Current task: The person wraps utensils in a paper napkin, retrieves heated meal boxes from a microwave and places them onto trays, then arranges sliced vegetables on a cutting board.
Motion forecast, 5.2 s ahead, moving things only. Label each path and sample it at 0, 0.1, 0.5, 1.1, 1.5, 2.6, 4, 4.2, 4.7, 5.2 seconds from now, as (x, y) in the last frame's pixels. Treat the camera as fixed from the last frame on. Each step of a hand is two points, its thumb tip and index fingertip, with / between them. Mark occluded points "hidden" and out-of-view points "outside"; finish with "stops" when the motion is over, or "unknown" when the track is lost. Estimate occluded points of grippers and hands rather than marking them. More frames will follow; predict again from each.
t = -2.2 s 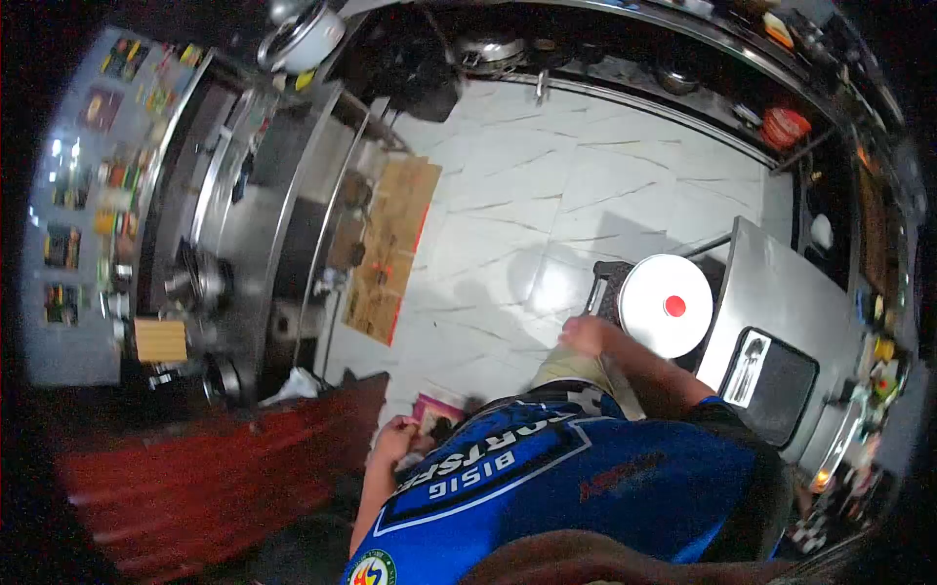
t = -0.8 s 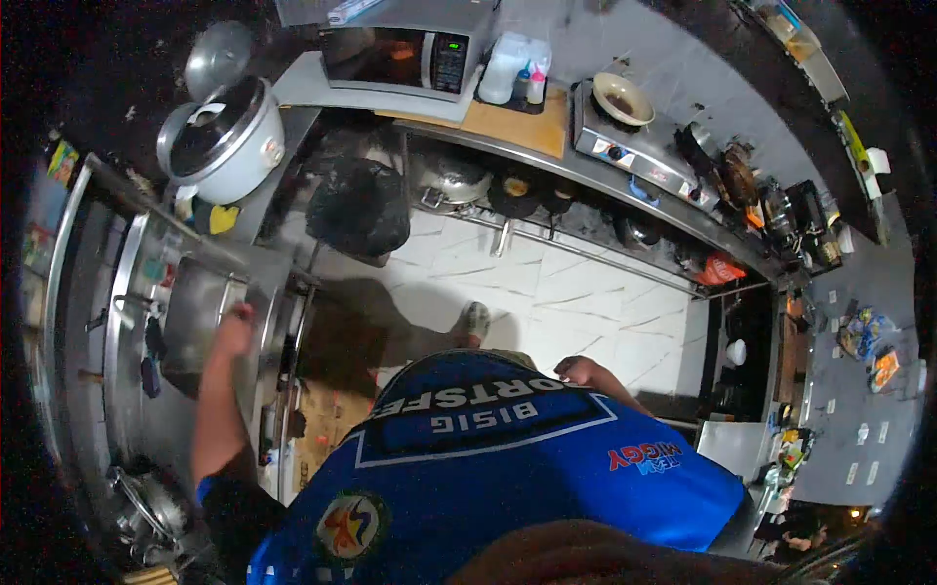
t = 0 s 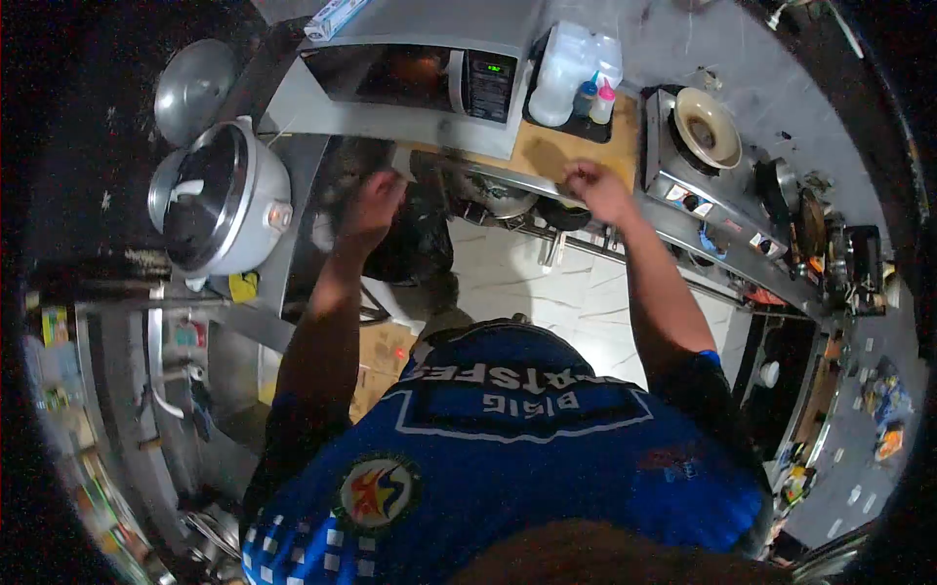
microwave door: (385, 76) (385, 76) (385, 76) (385, 76) (385, 76) (385, 76) (385, 76) (385, 76) (380, 66) (318, 119)
aluminum foil box: (335, 16) (335, 16) (335, 16) (335, 16) (335, 16) (335, 16) outside outside (343, 24) (343, 24)
left hand: (405, 183)/(401, 179) (423, 121)/(415, 115) (464, 79)/(455, 79) (463, 77)/(457, 82) (464, 79)/(458, 85) (463, 79)/(459, 82) (327, 34)/(317, 31) (339, 35)/(333, 29) (463, 86)/(455, 69) (367, 226)/(361, 210)
right hand: (568, 176)/(566, 168) (540, 127)/(546, 113) (503, 52)/(512, 39) (506, 53)/(511, 42) (506, 53)/(512, 45) (505, 54)/(513, 50) (507, 53)/(514, 45) (508, 55)/(514, 47) (506, 52)/(513, 46) (476, 84)/(481, 75)

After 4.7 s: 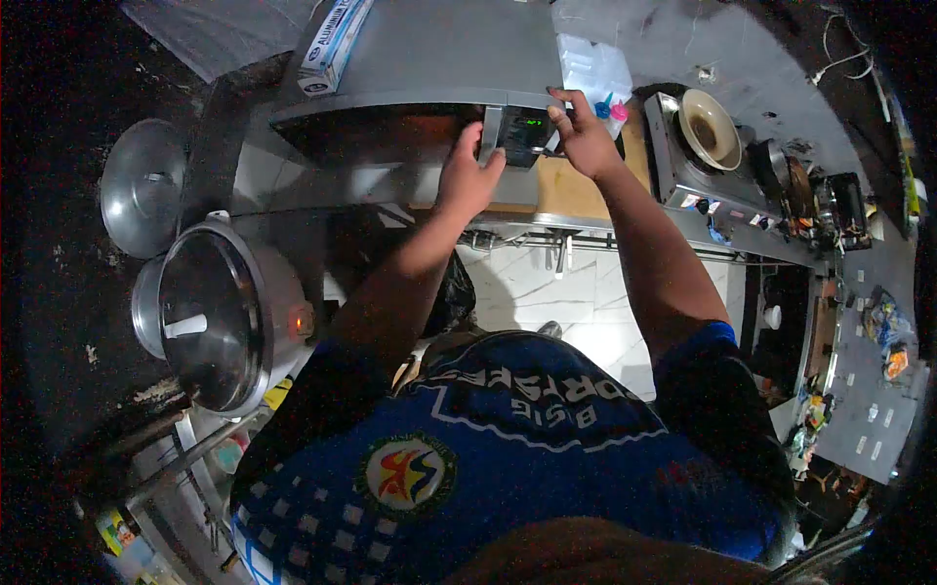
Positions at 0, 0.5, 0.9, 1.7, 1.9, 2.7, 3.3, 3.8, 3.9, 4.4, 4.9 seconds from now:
microwave door: (389, 133) (330, 217) (275, 242) (275, 242) (275, 242) (275, 242) (275, 242) (275, 242) (275, 242) (275, 242) hidden
black meal box with rice and dark brown meat: hidden (372, 111) (362, 118) (370, 118) (372, 123) (379, 239) (382, 287) (283, 282) (255, 272) (250, 241) (500, 173)
black meal box with rice and orange-brown meat: hidden (408, 109) (408, 109) (408, 109) (408, 109) (408, 109) (419, 101) (411, 111) (408, 117) (404, 171) (584, 286)
left hand: (500, 148)/(482, 125) (413, 314)/(402, 299) (379, 349)/(371, 343) (393, 301)/(395, 296) (390, 257)/(396, 252) (360, 288)/(363, 263) (320, 363)/(323, 331) (247, 389)/(245, 352) (231, 372)/(228, 340) (227, 335)/(225, 308) (392, 228)/(418, 215)
right hand: (551, 107)/(552, 94) (522, 149)/(523, 136) (374, 123)/(378, 140) (389, 120)/(390, 128) (395, 136)/(398, 142) (449, 270)/(453, 281) (424, 99)/(419, 103) (422, 114)/(420, 117) (421, 134)/(421, 135) (454, 195)/(452, 205) (613, 327)/(604, 333)

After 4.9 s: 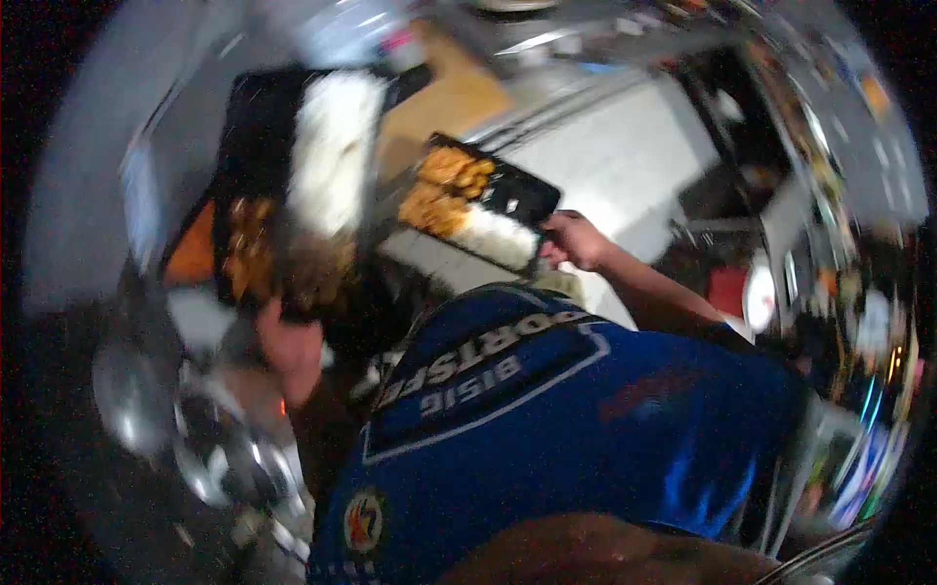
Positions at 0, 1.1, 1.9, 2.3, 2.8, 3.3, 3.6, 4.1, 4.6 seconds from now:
black meal box with rice and dark brown meat: (297, 190) (298, 102) (521, 108) (593, 140) (624, 199) (626, 204) (614, 397) stops
black meal box with rice and orange-brown meat: (479, 203) (514, 216) (540, 223) (545, 230) (545, 234) (555, 219) (548, 212) (535, 232) (525, 161)
left hand: (268, 294)/(283, 264) (215, 139)/(243, 130) (477, 68)/(490, 82) (577, 100)/(579, 109) (632, 148)/(631, 154) (627, 151)/(620, 159) (554, 115)/(550, 124) (276, 273)/(271, 276) (291, 276)/(287, 276)
right hand: (544, 218)/(539, 229) (542, 295)/(526, 298) (537, 298)/(522, 298) (522, 302)/(512, 302) (501, 289)/(491, 284) (517, 280)/(506, 278) (520, 283)/(507, 287) (541, 290)/(527, 293) (549, 192)/(535, 197)

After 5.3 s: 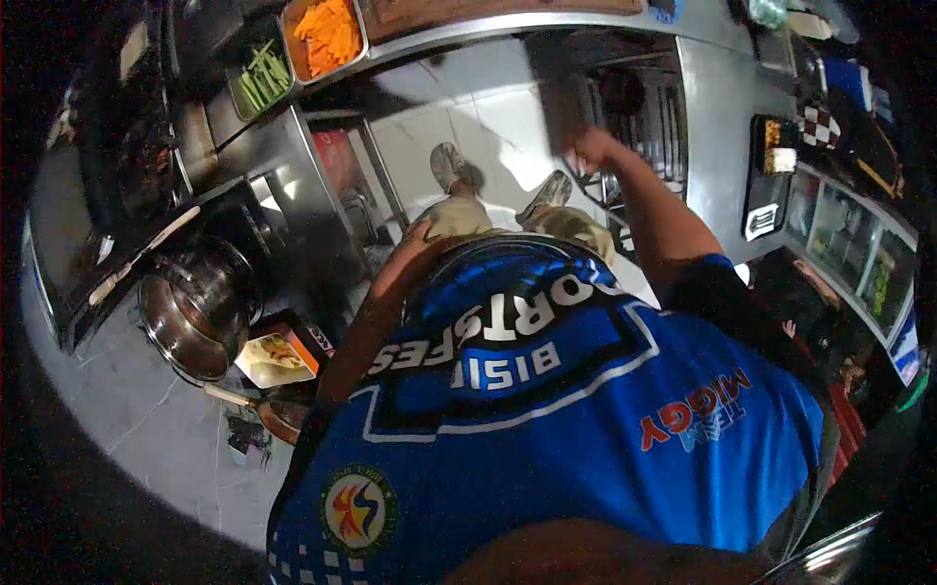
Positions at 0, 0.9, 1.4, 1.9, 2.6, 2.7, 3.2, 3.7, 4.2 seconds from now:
left hand: (433, 220)/(428, 213) (503, 241)/(485, 220) (496, 244)/(483, 223) (484, 225)/(468, 219) (479, 207)/(467, 203) (478, 206)/(467, 202) (466, 207)/(457, 204) (460, 218)/(452, 217) (467, 201)/(458, 197)
right hand: (558, 137)/(557, 130) (558, 258)/(555, 253) (558, 249)/(556, 243) (543, 241)/(549, 238) (542, 237)/(546, 233) (541, 237)/(546, 232) (540, 239)/(545, 236) (543, 235)/(547, 233) (546, 231)/(550, 228)

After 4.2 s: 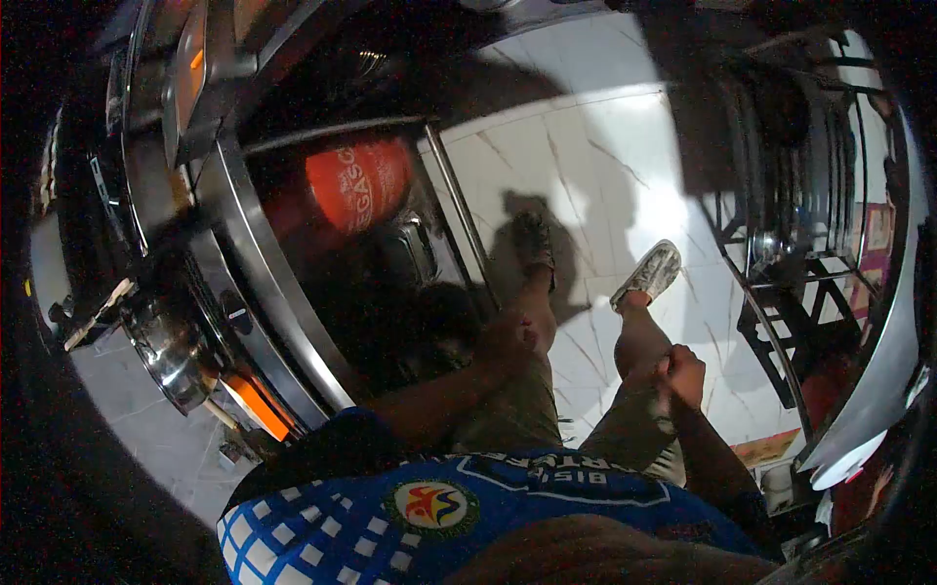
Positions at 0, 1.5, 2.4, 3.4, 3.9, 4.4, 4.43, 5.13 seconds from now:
left hand: (551, 301)/(541, 285) (188, 113)/(194, 119) (210, 106)/(215, 108) (219, 138)/(228, 133) (224, 128)/(231, 131) (165, 134)/(170, 136) (158, 128)/(166, 127) (165, 126)/(176, 117)
right hand: (664, 358)/(670, 352) (674, 134)/(674, 156) (739, 203)/(739, 187) (763, 158)/(766, 178) (771, 215)/(765, 225) (743, 219)/(741, 214) (747, 213)/(738, 214) (763, 169)/(757, 159)

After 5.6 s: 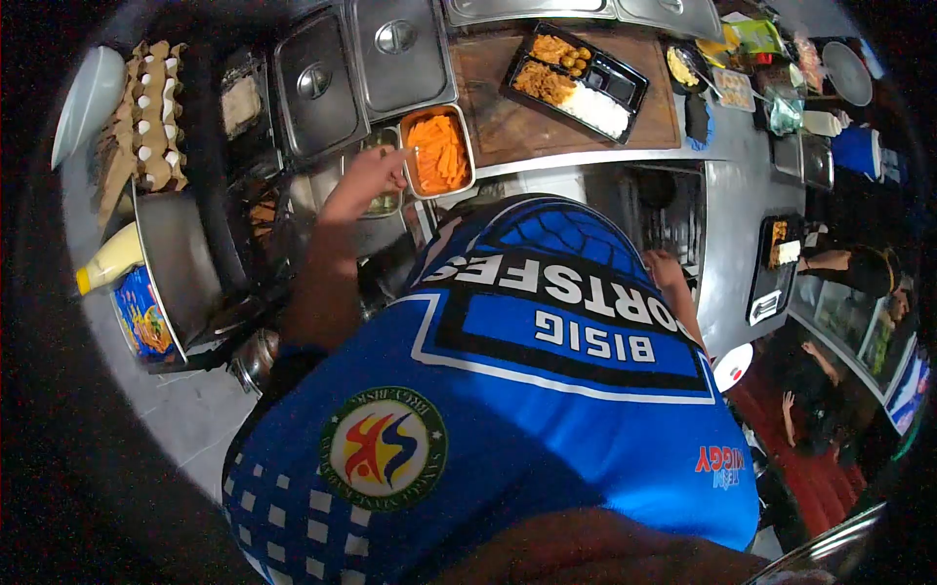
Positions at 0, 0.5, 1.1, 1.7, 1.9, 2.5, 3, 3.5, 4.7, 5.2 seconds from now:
handful of cucumber and carrot sticks: (400, 164) (418, 145) (436, 128) (422, 136) (416, 147) (360, 178) (376, 162) (369, 164) (383, 178) hidden
left hand: (404, 148)/(402, 160) (441, 140)/(435, 132) (444, 136)/(434, 127) (437, 128)/(435, 133) (425, 125)/(424, 130) (362, 155)/(371, 148) (392, 163)/(382, 165) (384, 159)/(377, 161) (388, 177)/(378, 178) (398, 177)/(383, 177)

